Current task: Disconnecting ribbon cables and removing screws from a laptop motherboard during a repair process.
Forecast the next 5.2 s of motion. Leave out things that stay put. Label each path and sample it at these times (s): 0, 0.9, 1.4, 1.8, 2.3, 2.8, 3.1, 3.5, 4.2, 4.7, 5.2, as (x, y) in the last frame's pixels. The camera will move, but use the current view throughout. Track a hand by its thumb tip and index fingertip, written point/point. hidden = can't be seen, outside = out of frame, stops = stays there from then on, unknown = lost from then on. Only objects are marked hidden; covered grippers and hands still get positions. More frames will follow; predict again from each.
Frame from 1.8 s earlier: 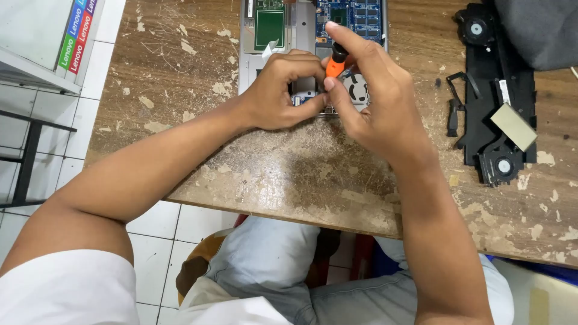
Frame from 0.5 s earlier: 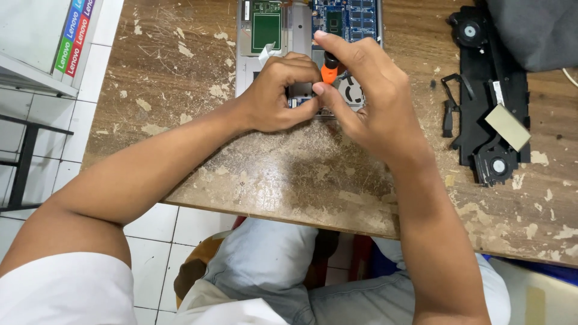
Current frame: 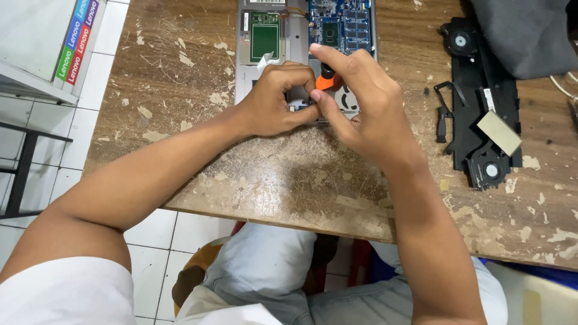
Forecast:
orange and black screwdriver: (325, 80) (331, 80) (334, 80) (337, 75) (335, 73) (332, 68) (334, 73) (329, 74) (336, 84) stops
left hand: (323, 104)/(309, 106) (321, 107)/(321, 108) (321, 106)/(323, 105) (322, 106)/(325, 102) (320, 104)/(325, 98) (320, 102)/(333, 90) (323, 104)/(327, 92) (326, 109)/(322, 89) (322, 118)/(320, 81) (321, 122)/(329, 86) (323, 112)/(339, 71)
right hand: (314, 90)/(316, 48) (326, 89)/(320, 45) (317, 88)/(323, 46) (321, 83)/(334, 36) (323, 78)/(341, 44) (330, 73)/(334, 36) (326, 82)/(334, 46) (320, 83)/(331, 45) (321, 100)/(345, 58) (324, 104)/(346, 67) (325, 102)/(350, 62)

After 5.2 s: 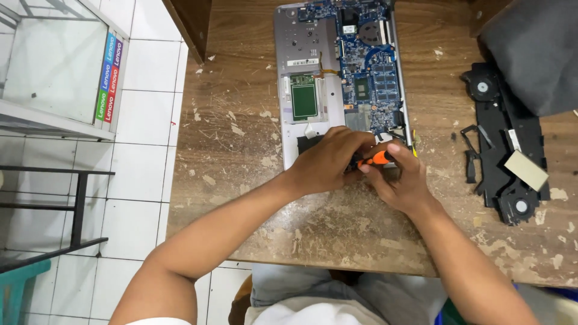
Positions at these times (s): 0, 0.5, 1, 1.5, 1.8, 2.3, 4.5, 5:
left hand: (362, 172)/(376, 140) (362, 172)/(376, 134) (365, 187)/(375, 138) (359, 182)/(381, 136) (360, 177)/(382, 140) (361, 173)/(378, 146) unknown
right hand: (365, 167)/(389, 142) (365, 168)/(382, 147) (366, 164)/(366, 135) (372, 165)/(387, 133) (372, 168)/(389, 141) (372, 169)/(386, 143) (376, 163)/(394, 132) (378, 163)/(397, 131)

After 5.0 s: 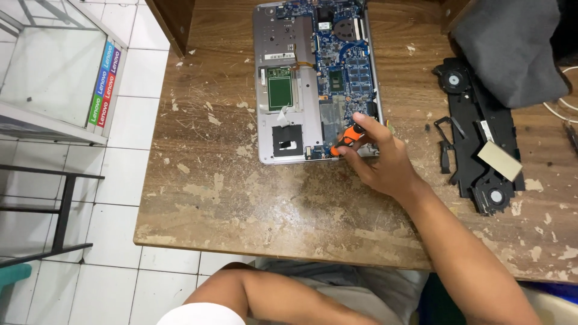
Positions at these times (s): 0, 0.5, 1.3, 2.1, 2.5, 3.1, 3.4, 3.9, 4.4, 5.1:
right hand: (344, 147)/(359, 111) (339, 154)/(353, 123) (337, 154)/(350, 116) (334, 156)/(345, 121) (334, 158)/(345, 119) (338, 153)/(351, 119) (335, 156)/(348, 115) (334, 157)/(343, 126) (336, 155)/(344, 123) (336, 153)/(348, 118)

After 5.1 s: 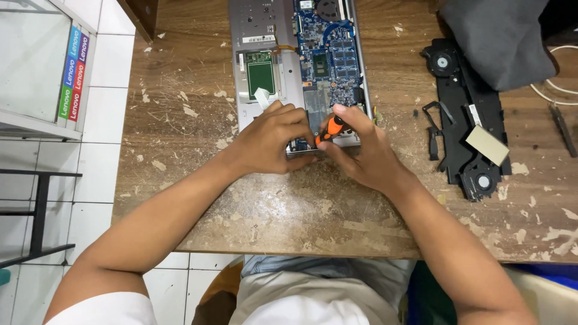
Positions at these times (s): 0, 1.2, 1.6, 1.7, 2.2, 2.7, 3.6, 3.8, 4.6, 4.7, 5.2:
orange and black screwdriver: (331, 128) (355, 107) (352, 110) (348, 111) (341, 115) (342, 115) (350, 115) (351, 116) (346, 128) (341, 132) (348, 129)
left hand: (315, 159)/(311, 146) (311, 142)/(309, 139) (288, 97)/(285, 93) (265, 71)/(262, 64) (258, 24)/(259, 14) (282, 67)/(284, 51) (324, 150)/(332, 136) (324, 152)/(331, 138) (321, 155)/(328, 141) (319, 154)/(326, 140) (321, 164)/(331, 147)
right hand: (323, 142)/(335, 104) (344, 122)/(389, 76) (344, 124)/(382, 79) (338, 127)/(371, 83) (332, 133)/(357, 90) (330, 134)/(359, 87) (342, 130)/(351, 93) (342, 131)/(351, 94) (338, 140)/(342, 114) (338, 142)/(335, 117) (335, 143)/(343, 111)

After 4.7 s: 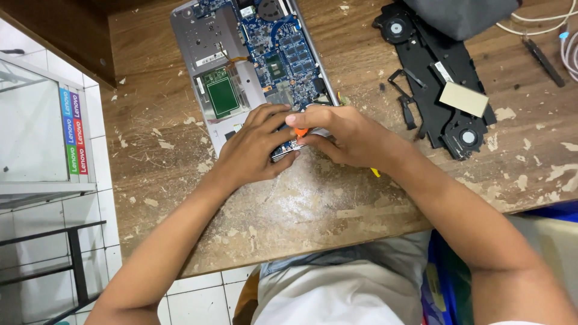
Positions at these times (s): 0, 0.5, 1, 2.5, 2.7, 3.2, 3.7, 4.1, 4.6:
orange and black screwdriver: (301, 132) (306, 126) (306, 119) (302, 127) (304, 124) (306, 122) (304, 127) (306, 130) (303, 132)
left hand: (294, 155)/(297, 139) (298, 164)/(303, 145) (292, 142)/(288, 99) (299, 136)/(315, 99) (299, 136)/(314, 98) (300, 135)/(315, 99) (314, 134)/(301, 124) (299, 133)/(314, 119) (305, 136)/(306, 96)
right hand: (302, 141)/(289, 120) (300, 142)/(295, 112) (303, 138)/(294, 95) (307, 141)/(286, 106) (305, 148)/(290, 101) (308, 142)/(295, 100) (305, 151)/(290, 106) (312, 144)/(294, 105) (307, 145)/(287, 112)

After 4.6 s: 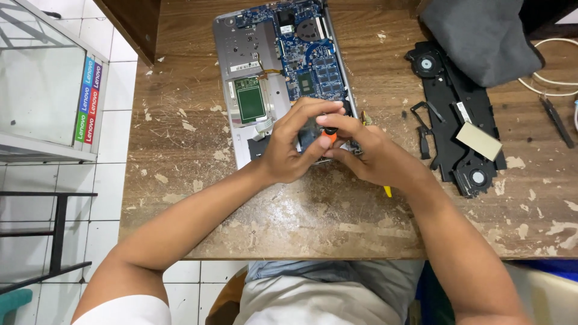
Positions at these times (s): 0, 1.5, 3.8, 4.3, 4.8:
left hand: (332, 139)/(340, 104) (345, 151)/(343, 136) (335, 147)/(340, 134) (337, 155)/(335, 137) (317, 153)/(337, 133)
right hand: (328, 151)/(318, 115) (326, 160)/(330, 151) unknown

